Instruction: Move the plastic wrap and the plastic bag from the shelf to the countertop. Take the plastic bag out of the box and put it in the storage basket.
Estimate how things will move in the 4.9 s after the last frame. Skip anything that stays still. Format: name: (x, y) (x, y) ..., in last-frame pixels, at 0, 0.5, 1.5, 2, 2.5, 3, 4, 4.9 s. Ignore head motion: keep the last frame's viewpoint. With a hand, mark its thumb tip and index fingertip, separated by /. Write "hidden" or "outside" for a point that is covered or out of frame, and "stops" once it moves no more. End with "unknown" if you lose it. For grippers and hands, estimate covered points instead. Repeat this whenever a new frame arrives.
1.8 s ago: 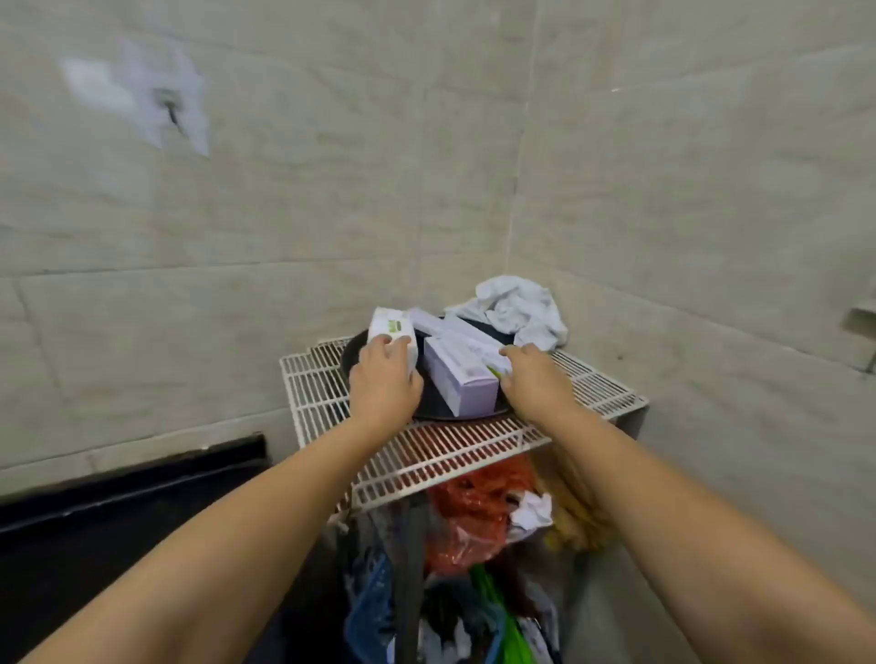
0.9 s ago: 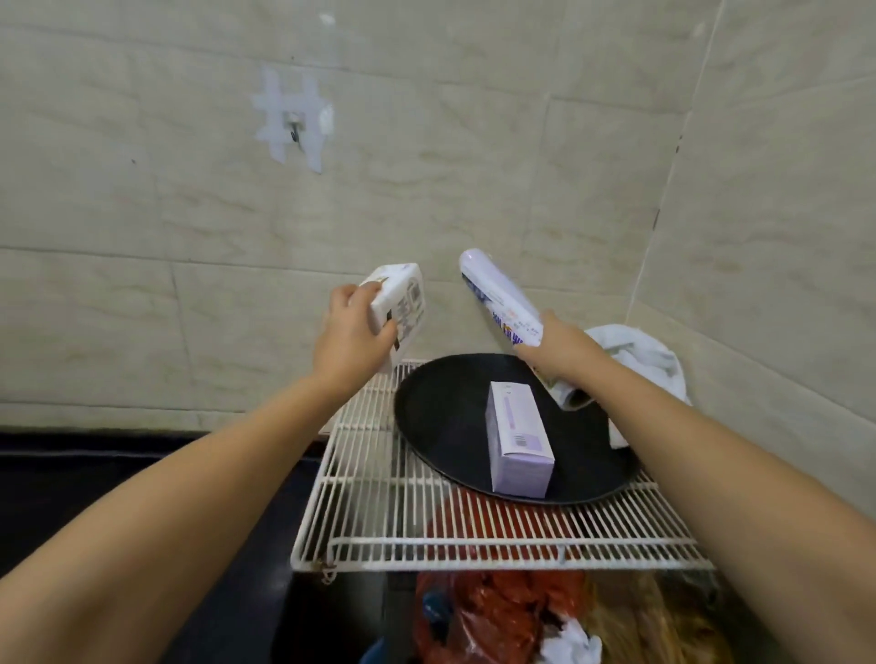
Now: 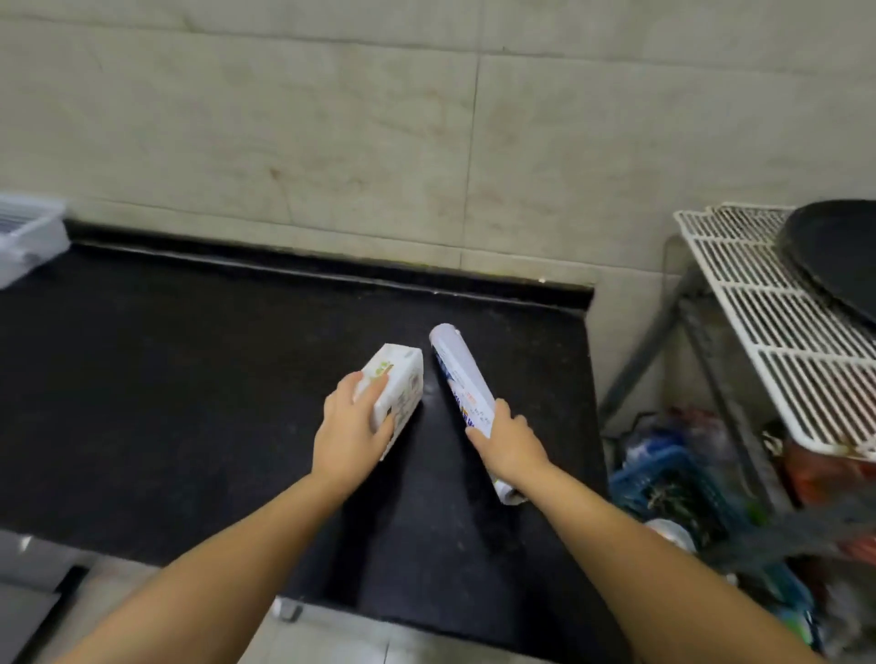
thick plastic wrap roll: (476, 411) (478, 421) (490, 371) (490, 371) (491, 430) (487, 419) outside outside
white printed wrapping paper: (476, 411) (482, 425) (496, 381) (496, 381) (496, 440) (490, 423) outside outside
purple cardboard box: hidden hidden outside outside (621, 281) (624, 414) (247, 485) (54, 336)
left hand: (392, 414)/(383, 373) (394, 413)/(376, 375) outside outside/(861, 289) (497, 383)/(479, 361) (519, 434)/(471, 385) (57, 633)/outside outside
right hand: (470, 427)/(498, 409) (484, 406)/(521, 381) outside outside (620, 264)/(624, 232) (621, 399)/(627, 365) (239, 470)/(253, 412) (45, 328)/(65, 305)

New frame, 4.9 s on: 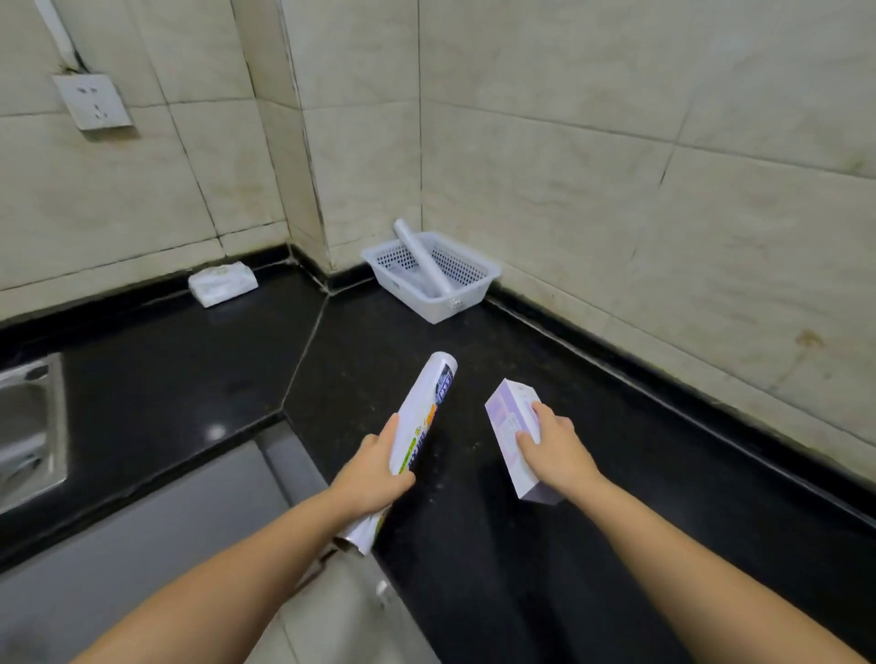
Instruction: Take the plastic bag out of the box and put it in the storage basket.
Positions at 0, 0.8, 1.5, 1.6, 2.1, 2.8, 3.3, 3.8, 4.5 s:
thick plastic wrap roll: (400, 450) (412, 349) (405, 333) stops
white printed wrapping paper: (400, 450) (408, 342) (340, 301) stops
purple cardboard box: (526, 440) (472, 366) (457, 324) (458, 313) (446, 285) (418, 261) (419, 274) (423, 278) (427, 260)
left hand: (410, 470)/(395, 406) (399, 372)/(420, 336) (456, 360)/(485, 312) (457, 344)/(481, 302) (453, 322)/(481, 288) (446, 310)/(465, 270) (448, 320)/(467, 288) (440, 317)/(462, 284) (448, 299)/(460, 265)
right hand: (522, 428)/(532, 402) (467, 388)/(492, 367) (489, 314)/(472, 325) (502, 314)/(476, 318) (450, 305)/(472, 280) (455, 281)/(465, 263) (465, 301)/(466, 289) (465, 304)/(474, 287) (465, 310)/(460, 295)

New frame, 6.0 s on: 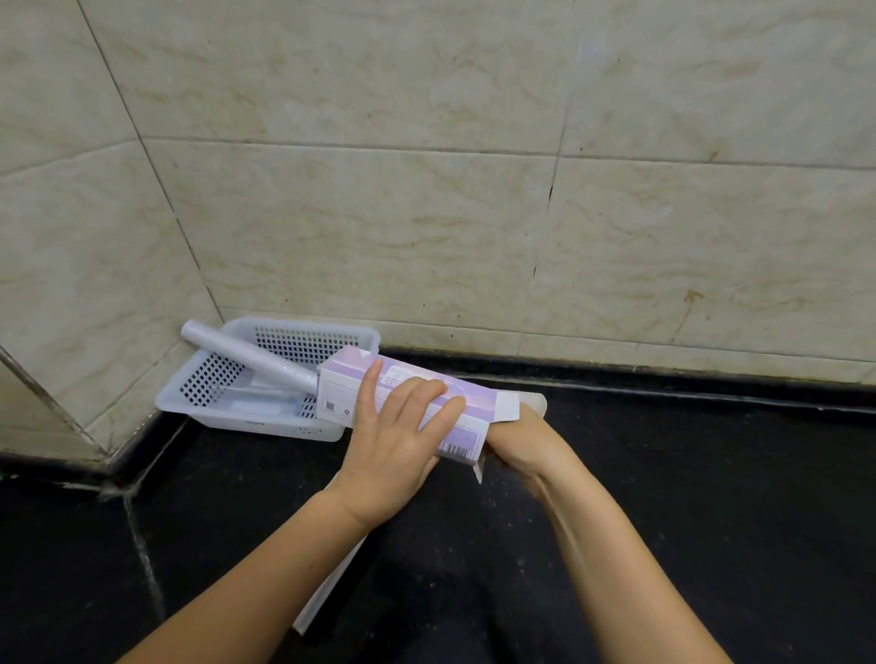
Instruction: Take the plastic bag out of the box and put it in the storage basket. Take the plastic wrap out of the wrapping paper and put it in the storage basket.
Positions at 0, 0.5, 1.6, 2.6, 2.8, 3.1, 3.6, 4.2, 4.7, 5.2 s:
thick plastic wrap roll: (342, 496) (342, 496) (342, 496) (339, 506) (357, 514) (423, 453) (314, 312) (256, 350) (279, 365) (279, 365)
white printed wrapping paper: (328, 582) (328, 582) (328, 582) (302, 504) (331, 519) (339, 544) (351, 524) stops
purple cardboard box: (408, 407) (425, 461) (487, 544) stops
folded blue-striped zip bags: hidden (571, 409) (298, 388) (262, 396) stops
left hand: (432, 431)/(450, 395) (474, 481)/(461, 425) (251, 388)/(257, 387) (312, 499)/(319, 486) (320, 513)/(327, 525) (319, 513)/(343, 504) (267, 422)/(261, 400) (249, 435)/(237, 408) (267, 425)/(281, 389) (625, 445)/(638, 428)
right hand: (448, 412)/(441, 424) (616, 417)/(604, 411) (283, 387)/(289, 380) (349, 479)/(329, 484) (374, 506)/(335, 487) (436, 462)/(412, 431) (328, 343)/(330, 305) (271, 365)/(273, 337) (360, 369)/(363, 335) (719, 467)/(708, 446)

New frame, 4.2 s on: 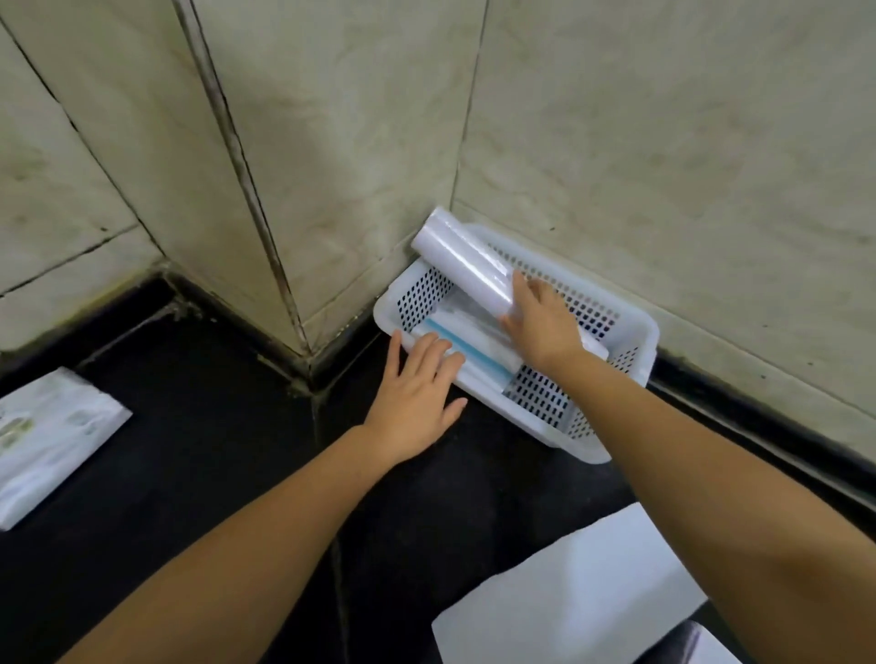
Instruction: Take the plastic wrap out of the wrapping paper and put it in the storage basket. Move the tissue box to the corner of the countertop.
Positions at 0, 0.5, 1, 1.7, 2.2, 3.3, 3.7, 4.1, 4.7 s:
white rectangular tissue pack: hidden hidden hidden hidden hidden (208, 561) (222, 547) (228, 599) (128, 454)
thick plastic wrap roll: (495, 288) (516, 318) stops
crumpled white tissue pack: (52, 438) (52, 438) hidden hidden hidden (25, 446) (102, 437) (199, 553) (87, 405)
left hand: (460, 398)/(453, 356) (494, 405)/(520, 361) outside outside outside outside (19, 516)/(6, 500) (128, 649)/(99, 567) outside
right hand: (505, 314)/(517, 275) (648, 391)/(665, 340) outside outside outside (236, 482)/(239, 449) (270, 463)/(270, 434) (223, 616)/(247, 527) (134, 415)/(148, 386)

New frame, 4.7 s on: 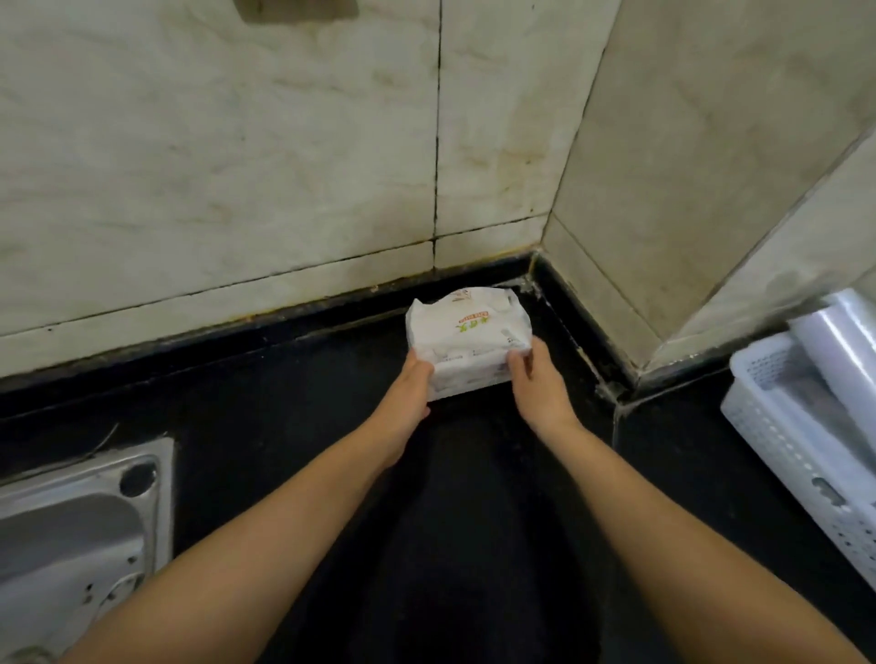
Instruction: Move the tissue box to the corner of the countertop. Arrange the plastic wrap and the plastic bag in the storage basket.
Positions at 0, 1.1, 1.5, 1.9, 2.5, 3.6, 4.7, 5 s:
white rectangular tissue pack: (471, 372) (437, 323) (437, 323) (437, 323) (437, 323) hidden hidden hidden
folded blue-striped zip bags: (825, 447) (825, 447) (825, 447) (800, 432) (799, 434) outside outside outside
crumpled white tissue pack: (468, 326) (436, 281) (436, 281) (436, 281) (436, 281) hidden hidden hidden
loose clear zip bag: hidden hidden hidden hidden hidden (797, 479) (806, 487) (843, 504)
left hand: (431, 353)/(432, 333) (698, 477)/(717, 494) (857, 465)/(852, 453) (826, 442)/(782, 450) (828, 442)/(788, 452) (776, 444)/(787, 433) (817, 452)/(806, 448) (861, 485)/(867, 462)
right hand: (512, 349)/(517, 332) (828, 513)/(807, 476) outside (822, 467)/(821, 452) (832, 466)/(823, 453) outside outside outside

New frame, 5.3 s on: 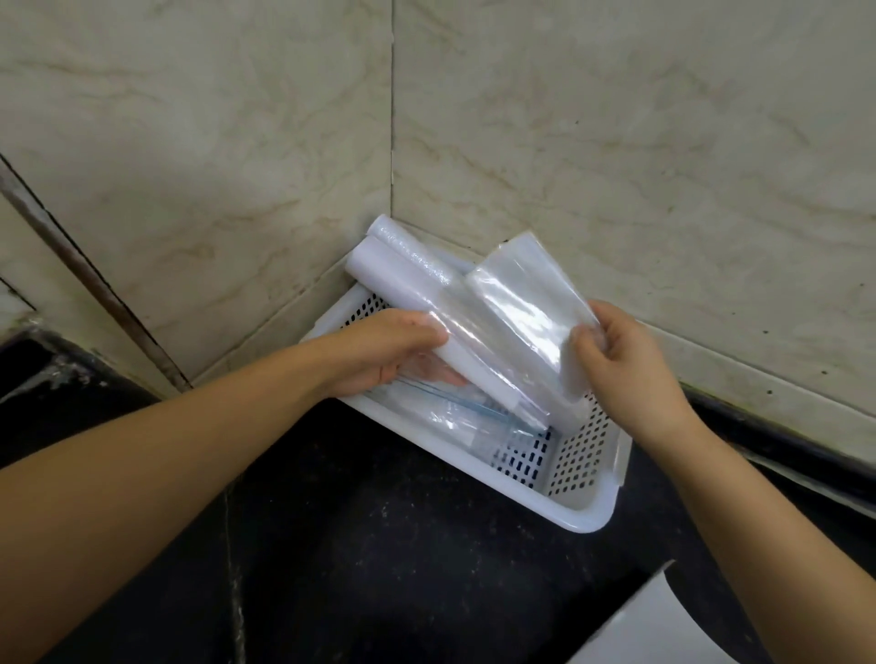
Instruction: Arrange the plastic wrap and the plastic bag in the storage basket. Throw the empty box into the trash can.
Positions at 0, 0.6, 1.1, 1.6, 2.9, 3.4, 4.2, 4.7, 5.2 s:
thick plastic wrap roll: (445, 326) (445, 326) (445, 326) (445, 326) (445, 326) (445, 326) (458, 316) (486, 241) (479, 311)
folded blue-striped zip bags: (531, 312) (498, 340) (541, 346) (468, 344) (489, 341) (433, 337) (439, 399) stops
thin shiny plastic roll: (445, 274) (445, 274) (445, 274) (445, 274) (445, 274) (445, 274) (454, 275) (461, 317) (462, 342)
loose clear zip bag: (472, 390) (471, 402) (463, 390) (464, 365) (482, 361) (433, 345) (435, 396) stops
left hand: (448, 339)/(469, 349) (448, 352)/(480, 321) (452, 367)/(467, 367) (470, 334)/(483, 329) (440, 433)/(432, 399) (401, 387)/(412, 393) (403, 283)/(393, 300) (451, 322)/(477, 294) (416, 353)/(465, 307)
right hand: (578, 324)/(549, 320) (512, 367)/(519, 296) (539, 334)/(539, 327) (474, 384)/(474, 348) (507, 343)/(504, 325) (455, 342)/(452, 313) (455, 351)/(474, 305) (503, 284)/(510, 251) (528, 309)/(535, 269)

